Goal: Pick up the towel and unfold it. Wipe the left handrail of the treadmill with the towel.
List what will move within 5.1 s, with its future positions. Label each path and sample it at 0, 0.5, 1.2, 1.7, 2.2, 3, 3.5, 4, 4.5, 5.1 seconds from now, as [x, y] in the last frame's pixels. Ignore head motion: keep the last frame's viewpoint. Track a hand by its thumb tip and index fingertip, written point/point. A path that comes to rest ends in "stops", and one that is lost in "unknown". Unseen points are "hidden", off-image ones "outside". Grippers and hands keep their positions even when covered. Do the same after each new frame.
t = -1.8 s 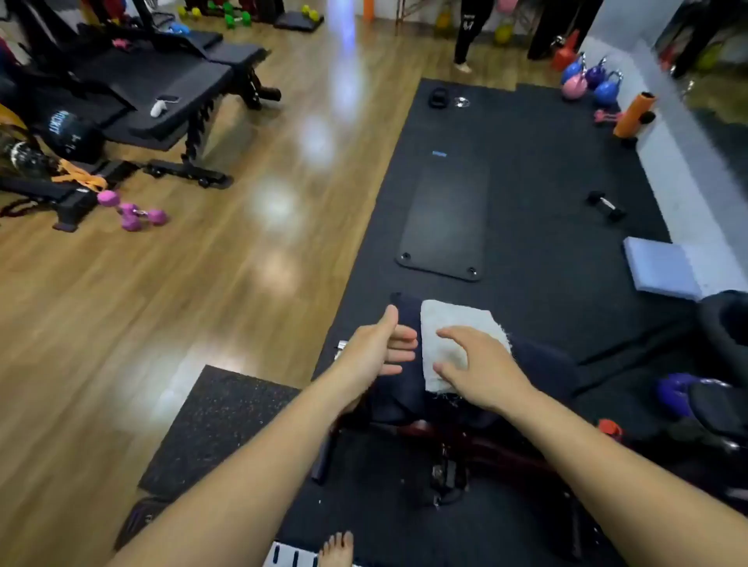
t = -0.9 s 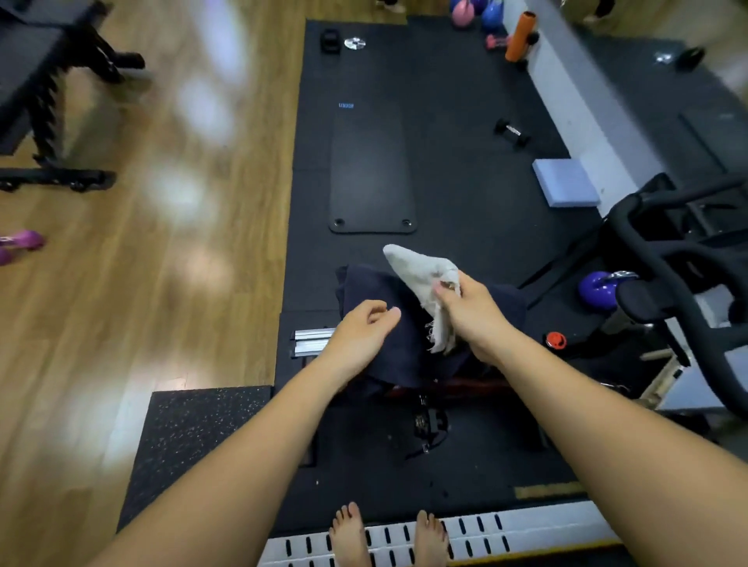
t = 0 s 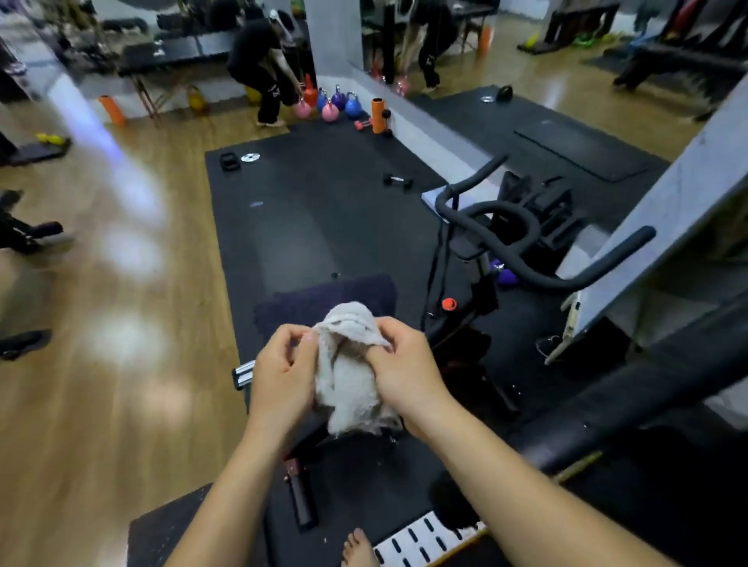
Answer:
white frayed towel: [348, 367] [443, 529] [466, 537] [486, 492] [508, 468] [491, 488] [511, 480] [521, 477] [527, 459] [550, 469]
left hand: [313, 331]/[319, 345] [411, 509]/[412, 491] [417, 519]/[440, 507] [454, 457]/[467, 448] [489, 451]/[508, 422] [483, 491]/[482, 465] [502, 451]/[507, 466] [509, 435]/[515, 444] [551, 435]/[549, 422] [548, 449]/[571, 410]
right hand: [365, 348]/[349, 337] [471, 547]/[440, 524] outside [532, 506]/[594, 520] [516, 482]/[521, 466] [505, 510]/[511, 487] [516, 447]/[521, 442] [529, 452]/[534, 444] [541, 462]/[546, 446] [561, 487]/[546, 474]

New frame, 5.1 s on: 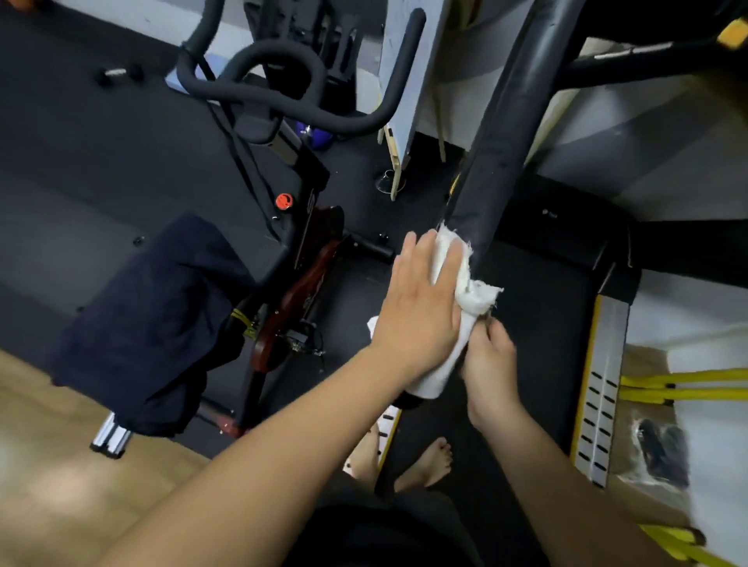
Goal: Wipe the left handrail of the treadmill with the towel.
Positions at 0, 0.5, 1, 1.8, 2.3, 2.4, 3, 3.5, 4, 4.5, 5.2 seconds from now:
white frayed towel: [456, 306] [454, 326] [448, 340] [442, 332] [453, 330] [453, 328] [464, 322] [458, 337] [400, 337] [450, 319] [464, 305]
left hand: [447, 292]/[447, 245] [460, 352]/[471, 310] [430, 346]/[435, 307] [427, 306]/[417, 281] [448, 308]/[451, 302] [435, 353]/[447, 311] [459, 357]/[469, 314] [457, 363]/[470, 328] [455, 375]/[459, 337] [455, 363]/[472, 308] [470, 337]/[481, 277]
right hand: [470, 313]/[455, 311] [473, 346]/[522, 331] [440, 345]/[463, 313] [442, 334]/[496, 278] [463, 313]/[494, 279] [457, 347]/[471, 307] [461, 360]/[464, 333] [458, 364]/[451, 338] [435, 404]/[434, 395] [454, 323]/[439, 305] [469, 326]/[448, 322]

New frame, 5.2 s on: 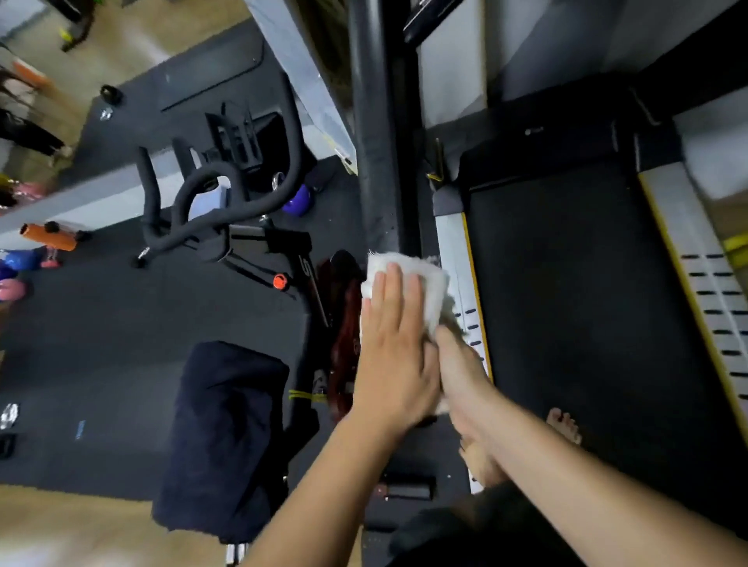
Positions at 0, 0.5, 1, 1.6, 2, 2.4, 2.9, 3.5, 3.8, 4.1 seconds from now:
white frayed towel: [411, 306] [401, 322] [398, 320] [392, 314] [381, 331] [387, 285] [370, 292] [380, 289] [381, 330] [379, 269]
left hand: [424, 337]/[409, 273] [419, 340]/[388, 294] [386, 344]/[359, 314] [374, 326]/[370, 305] [370, 343]/[365, 320] [374, 309]/[383, 291] [372, 315]/[376, 296] [367, 302]/[365, 279] [384, 344]/[370, 319] [370, 286]/[363, 266]
right hand: [433, 320]/[411, 328] [423, 331]/[403, 345] [405, 317]/[418, 308] [391, 334]/[375, 305] [387, 335]/[373, 317] [352, 316]/[365, 306] [360, 322]/[359, 316] [365, 298]/[357, 284] [383, 328]/[364, 315] [371, 282]/[357, 274]

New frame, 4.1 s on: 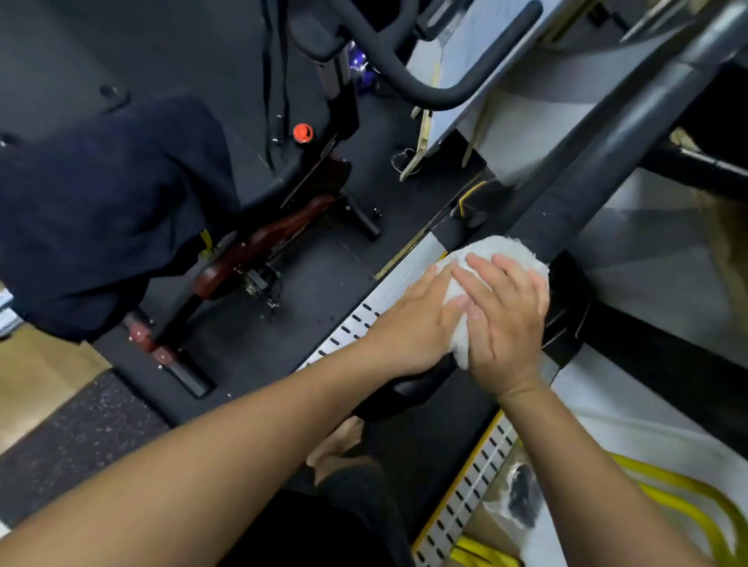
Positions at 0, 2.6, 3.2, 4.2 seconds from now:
white frayed towel: [482, 290] [488, 309] [494, 311] [508, 256]
left hand: [465, 295]/[454, 261] [452, 355]/[485, 327] [474, 362]/[486, 303] [472, 268]/[464, 246]
right hand: [475, 297]/[457, 268] [465, 347]/[482, 320] [471, 349]/[504, 317] [493, 275]/[489, 240]

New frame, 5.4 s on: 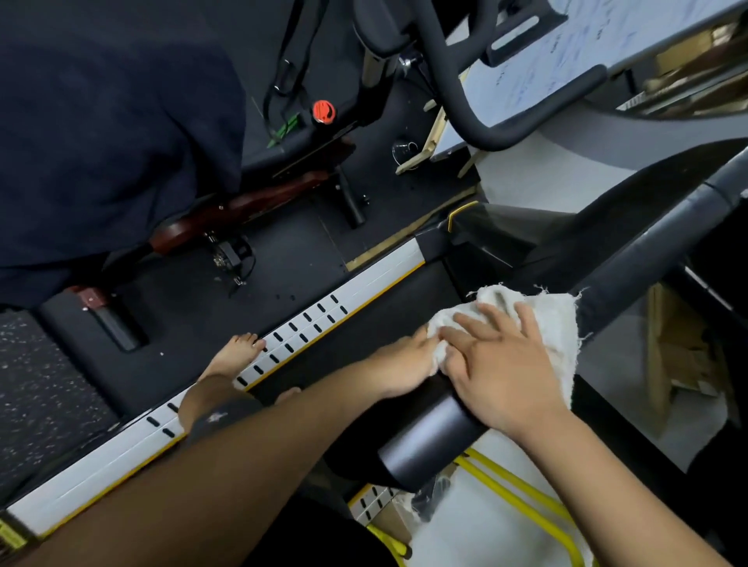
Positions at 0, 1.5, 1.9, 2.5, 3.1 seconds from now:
white frayed towel: [512, 339] [526, 370] [534, 376] [513, 386] [503, 390]
left hand: [451, 344]/[436, 325] [527, 385]/[532, 322] [536, 425]/[557, 359] [493, 442]/[539, 385] [522, 433]/[509, 361]
right hand: [452, 345]/[444, 339] [514, 424]/[557, 397] [503, 413]/[509, 387] [485, 420]/[492, 392] [523, 399]/[507, 374]

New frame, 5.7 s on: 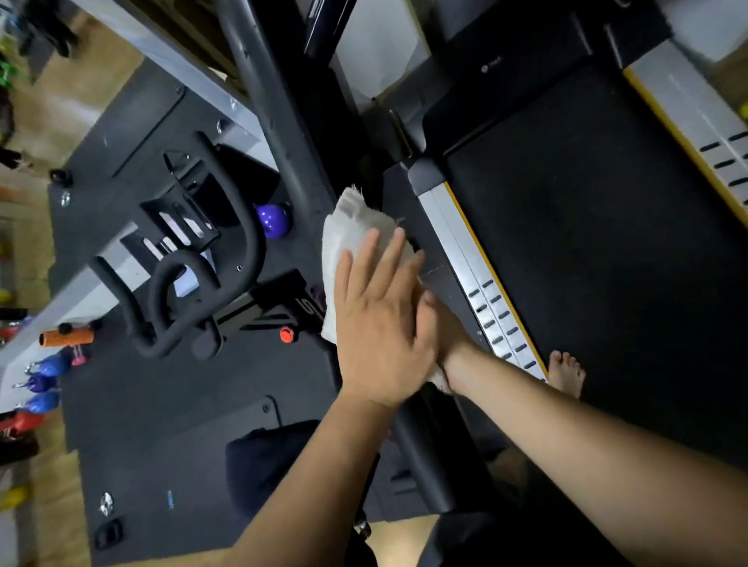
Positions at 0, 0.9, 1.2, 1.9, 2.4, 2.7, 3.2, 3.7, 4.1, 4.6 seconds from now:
white frayed towel: [365, 275] [381, 309] [366, 288] [379, 327] [387, 340] [367, 312] [352, 281] [353, 306] [353, 306] [349, 299]
left hand: [422, 295]/[421, 261] [433, 347]/[426, 301] [429, 349]/[420, 278] [404, 379]/[352, 322] [392, 391]/[350, 336] [348, 321]/[348, 286] [333, 312]/[364, 289] [358, 317]/[349, 299] [366, 326]/[361, 302] [367, 325]/[370, 299]
right hand: [401, 291]/[392, 292] [412, 310]/[405, 286] [412, 302]/[409, 280] [394, 319]/[399, 277] [391, 348]/[411, 292] [364, 318]/[372, 252] [367, 335]/[346, 314] [361, 313]/[350, 309] [344, 325]/[343, 318] [333, 329]/[347, 315]

